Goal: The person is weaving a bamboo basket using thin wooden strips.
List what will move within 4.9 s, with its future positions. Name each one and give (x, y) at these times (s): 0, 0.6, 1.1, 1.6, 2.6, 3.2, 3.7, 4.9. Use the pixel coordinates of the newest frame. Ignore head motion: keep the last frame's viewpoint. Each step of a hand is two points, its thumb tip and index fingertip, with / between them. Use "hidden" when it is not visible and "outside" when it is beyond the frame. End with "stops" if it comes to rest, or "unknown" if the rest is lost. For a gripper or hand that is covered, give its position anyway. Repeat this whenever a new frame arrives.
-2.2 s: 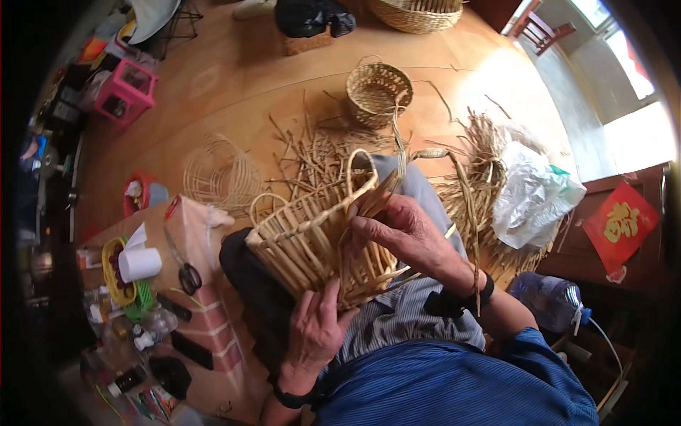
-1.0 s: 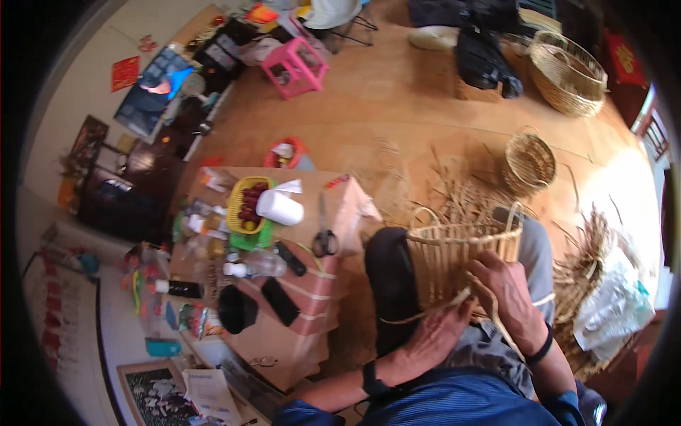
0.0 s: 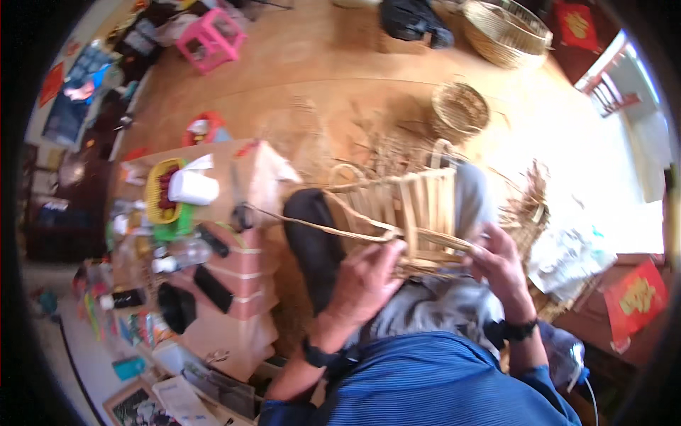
long tan weaving strips: (426, 235) (429, 259) (439, 235) (465, 249) (434, 276) (486, 227) (458, 195) (357, 262)
left hand: (401, 277)/(400, 246) (389, 281)/(393, 258) (376, 251)/(394, 238) (396, 253)/(411, 244) (402, 265)/(406, 253) (401, 264)/(403, 252) (407, 268)/(409, 235) (402, 271)/(409, 247)
right hand: (472, 245)/(474, 238) (460, 279)/(454, 269) (474, 239)/(463, 265) (526, 231)/(514, 219) (435, 298)/(448, 292) (544, 222)/(529, 239) (441, 193)/(433, 205) (417, 242)/(417, 208)

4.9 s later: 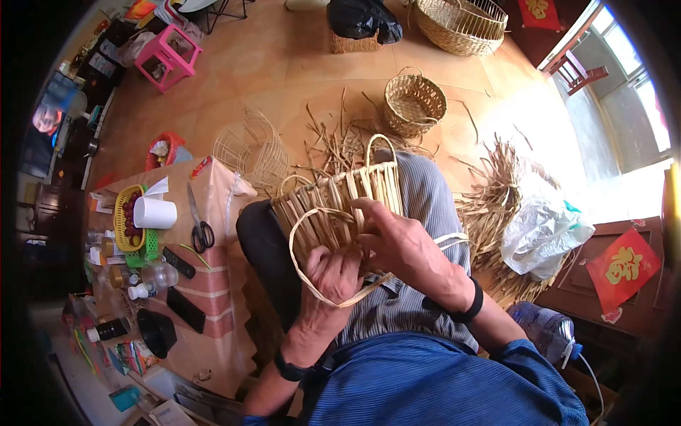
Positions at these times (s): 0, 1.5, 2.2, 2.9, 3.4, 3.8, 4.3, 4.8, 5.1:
long tan weaving strips: (309, 272) (417, 231) (453, 236) (422, 279) (412, 230) (379, 155) (345, 205) (366, 221) (386, 242)
left hand: (359, 274)/(360, 250) (237, 245)/(246, 238) (313, 265)/(315, 258) (339, 274)/(348, 255) (348, 266)/(347, 257) (359, 281)/(343, 235) (357, 274)/(352, 252) (351, 280)/(346, 253) (357, 281)/(355, 255)
right hand: (367, 244)/(362, 209) (459, 248)/(442, 262) (539, 201)/(532, 183) (455, 293)/(455, 318) (430, 242)/(410, 236) (363, 166)/(353, 180) (347, 220)/(350, 216) (393, 230)/(390, 217) (425, 256)/(418, 257)

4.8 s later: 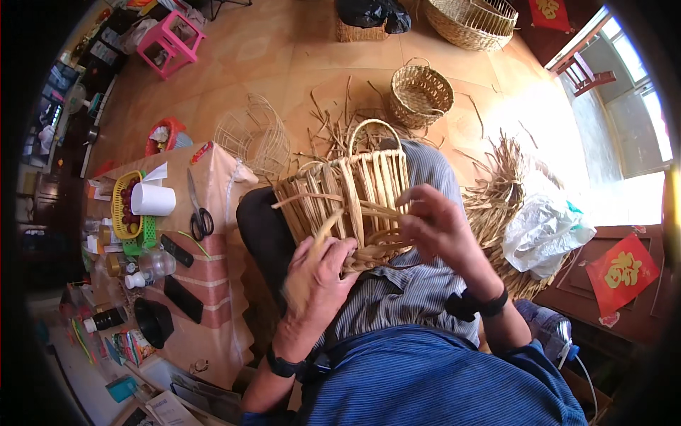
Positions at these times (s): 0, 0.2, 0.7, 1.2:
long tan weaving strips: (372, 210) (392, 233) (381, 249) (427, 252)
left hand: (354, 270)/(351, 243) (360, 272)/(360, 245) (343, 279)/(349, 269) (349, 280)/(348, 252)
right hand: (400, 220)/(397, 207) (431, 249)/(423, 249) (403, 273)/(417, 285) (502, 219)/(489, 249)

